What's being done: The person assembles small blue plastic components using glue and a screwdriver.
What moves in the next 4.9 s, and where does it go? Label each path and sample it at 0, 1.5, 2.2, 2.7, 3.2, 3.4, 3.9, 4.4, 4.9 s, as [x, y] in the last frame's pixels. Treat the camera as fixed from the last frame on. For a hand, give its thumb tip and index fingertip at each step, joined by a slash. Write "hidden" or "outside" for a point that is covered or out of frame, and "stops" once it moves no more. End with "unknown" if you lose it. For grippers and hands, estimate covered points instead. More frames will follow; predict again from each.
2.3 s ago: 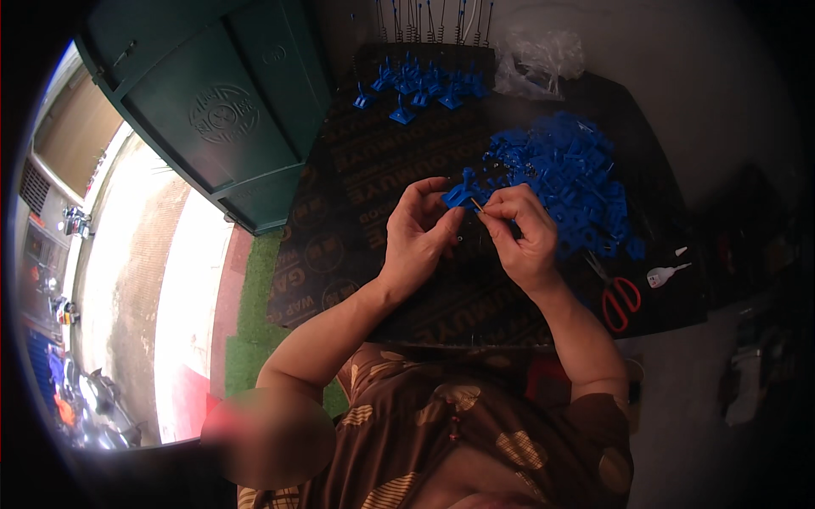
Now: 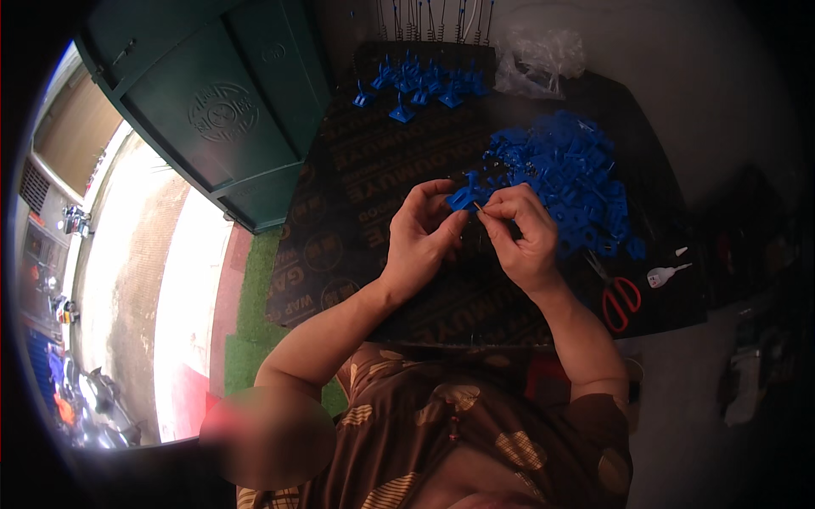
left hand: [465, 215]/[453, 186] [450, 208]/[454, 198] stops
right hand: [484, 213]/[493, 215] [477, 211]/[481, 209] [472, 212]/[479, 213] [475, 208]/[474, 212] [472, 211]/[473, 207] [472, 211]/[475, 208] [472, 208]/[478, 209] [473, 210]/[473, 209] [471, 206]/[469, 198]

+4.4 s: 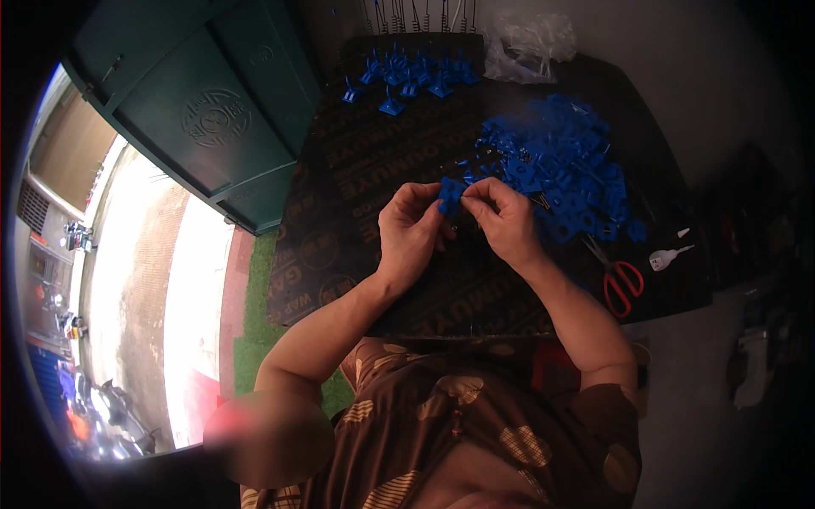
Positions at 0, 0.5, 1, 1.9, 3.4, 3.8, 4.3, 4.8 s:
blue plastic component assembly: [451, 193] [451, 196] [453, 197] [456, 194] [469, 191] [471, 188] [470, 189] [461, 197]
left hand: [442, 200]/[442, 190] [444, 201]/[443, 190] [444, 197]/[443, 197] [444, 199]/[447, 182] [438, 211]/[438, 203] [448, 232]/[448, 231] [441, 224]/[439, 223] [435, 196]/[436, 192]
right hand: [466, 199]/[466, 198] [464, 195]/[462, 187] [461, 200]/[458, 192] [466, 194]/[460, 184] [481, 182]/[481, 195] [485, 178]/[483, 191] [484, 180]/[482, 193] [471, 193]/[470, 203]

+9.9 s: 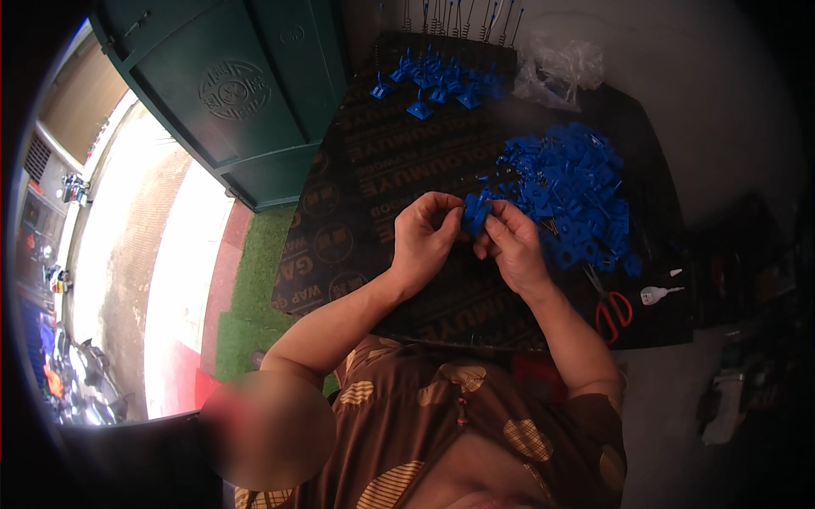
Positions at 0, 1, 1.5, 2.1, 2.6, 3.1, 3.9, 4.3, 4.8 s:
left hand: [461, 210]/[461, 204] [460, 211]/[457, 206] [460, 209]/[459, 203] [461, 210]/[461, 205] [461, 212]/[462, 205] [472, 221]/[464, 205] stops

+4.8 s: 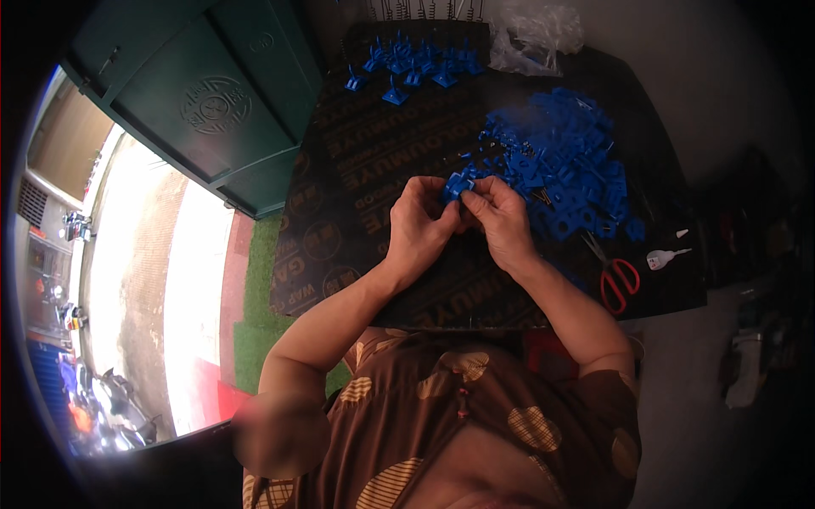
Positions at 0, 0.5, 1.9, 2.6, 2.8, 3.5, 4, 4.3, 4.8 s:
blue plastic component assembly: [458, 186] [446, 179] [443, 176] [457, 186] stops
blue-handled screwdriver: hidden hidden [523, 238] [502, 247] stops
left hand: [457, 203]/[444, 187] [443, 192]/[434, 178] [440, 189]/[433, 172] [452, 203]/[444, 182] stops
right hand: [466, 192]/[463, 191] [495, 169]/[482, 168] [537, 259]/[540, 244] [511, 265]/[518, 247] stops

